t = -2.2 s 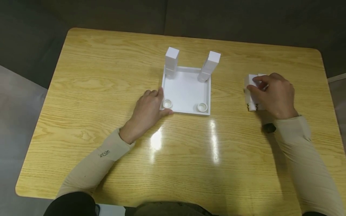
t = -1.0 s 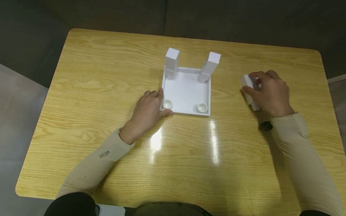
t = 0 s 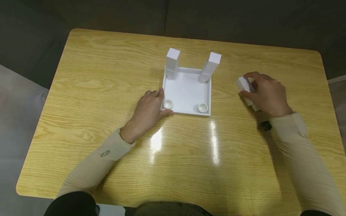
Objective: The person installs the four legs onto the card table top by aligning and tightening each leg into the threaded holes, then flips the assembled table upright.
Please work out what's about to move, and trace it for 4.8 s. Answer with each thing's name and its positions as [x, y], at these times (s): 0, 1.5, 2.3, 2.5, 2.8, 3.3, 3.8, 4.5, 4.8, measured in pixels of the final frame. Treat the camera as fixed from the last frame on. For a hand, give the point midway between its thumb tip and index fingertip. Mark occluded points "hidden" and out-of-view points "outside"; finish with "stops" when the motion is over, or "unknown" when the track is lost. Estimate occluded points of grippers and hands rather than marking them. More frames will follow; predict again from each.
white square table leg: [247, 92] [248, 83] [237, 86] [234, 87] [228, 87] [221, 89] [216, 90] [208, 90] [205, 89]
right hand: [246, 85] [252, 70] [241, 74] [238, 75] [231, 75] [224, 77] [219, 79] [212, 79] [209, 80]

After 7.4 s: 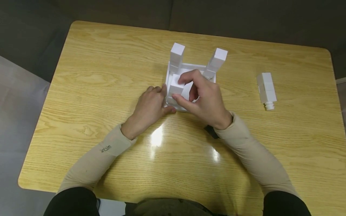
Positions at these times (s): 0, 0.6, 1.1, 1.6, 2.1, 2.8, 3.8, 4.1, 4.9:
right hand: [183, 89] [181, 90] [182, 90] [181, 91] [180, 92] [177, 94] [183, 93] [181, 94] [178, 93]

